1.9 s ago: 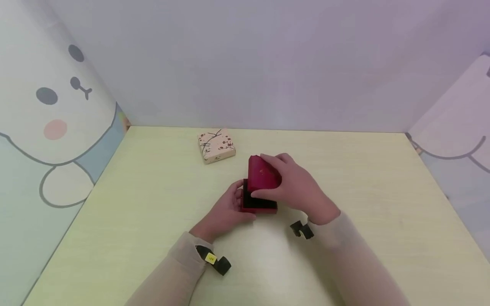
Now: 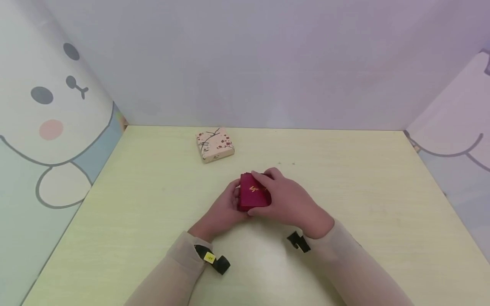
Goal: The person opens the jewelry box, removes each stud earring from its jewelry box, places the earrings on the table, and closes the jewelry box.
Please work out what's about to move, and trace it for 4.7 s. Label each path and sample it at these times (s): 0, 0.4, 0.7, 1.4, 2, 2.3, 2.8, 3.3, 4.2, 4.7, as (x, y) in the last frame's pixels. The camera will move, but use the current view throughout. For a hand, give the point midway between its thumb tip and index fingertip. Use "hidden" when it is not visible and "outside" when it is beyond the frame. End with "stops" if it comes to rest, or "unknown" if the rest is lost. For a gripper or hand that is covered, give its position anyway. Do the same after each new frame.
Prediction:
red jewelry box lid with gold lettering: (255, 190) (254, 192) (255, 193) (255, 192) (257, 192) (264, 187) (279, 157) (282, 142) stops
left hand: (251, 196) (251, 195) (250, 195) (250, 195) (250, 196) (255, 191) (270, 163) (277, 148) (279, 146) (272, 145)
right hand: (251, 194) (251, 197) (250, 198) (251, 197) (258, 196) (265, 190) (283, 160) (286, 144) (288, 143) (291, 136)

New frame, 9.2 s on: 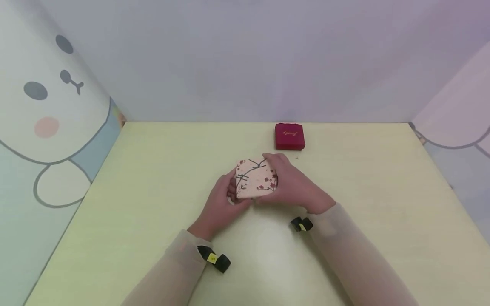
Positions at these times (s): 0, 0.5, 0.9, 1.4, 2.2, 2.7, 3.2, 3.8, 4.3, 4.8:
pink floral jewelry box lid: (255, 178) (254, 177) (253, 176) (249, 180) (249, 180) (250, 180) (249, 181) (251, 177) (251, 177) (255, 157)
pink jewelry box base with black insert: hidden hidden hidden hidden hidden hidden hidden (246, 201) (245, 200) (250, 190)
right hand: (260, 178) (258, 177) (257, 177) (254, 182) (253, 180) (254, 181) (254, 181) (255, 178) (255, 177) (261, 159)

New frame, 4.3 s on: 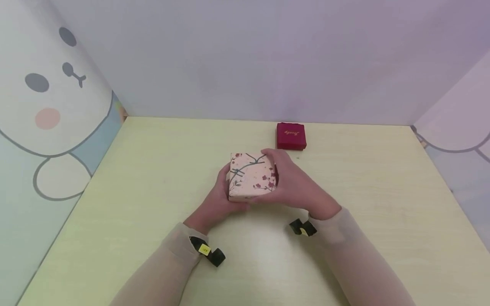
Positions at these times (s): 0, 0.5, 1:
pink floral jewelry box lid: (253, 175) (256, 156) (256, 138)
pink jewelry box base with black insert: (246, 199) (251, 189) (251, 184)
right hand: (256, 176) (262, 158) (261, 139)

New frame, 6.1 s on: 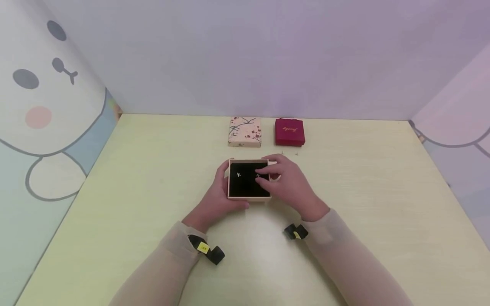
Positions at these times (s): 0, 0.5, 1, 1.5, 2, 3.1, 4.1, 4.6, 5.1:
right hand: (256, 177) (258, 181) (260, 181) (263, 175) (273, 165) (296, 152) (300, 159) (299, 159) (300, 153)

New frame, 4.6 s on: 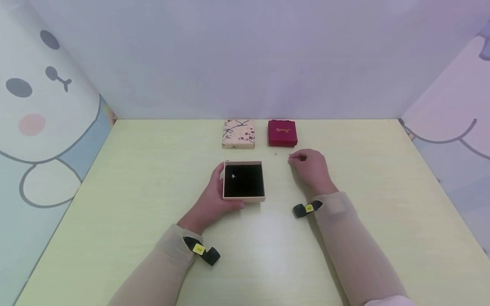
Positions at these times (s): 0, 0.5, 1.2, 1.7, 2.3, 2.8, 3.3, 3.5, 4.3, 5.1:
right hand: (292, 159) (293, 153) (258, 165) (245, 176) (238, 185) (237, 183) (237, 187) (237, 186) (240, 186) (249, 168)

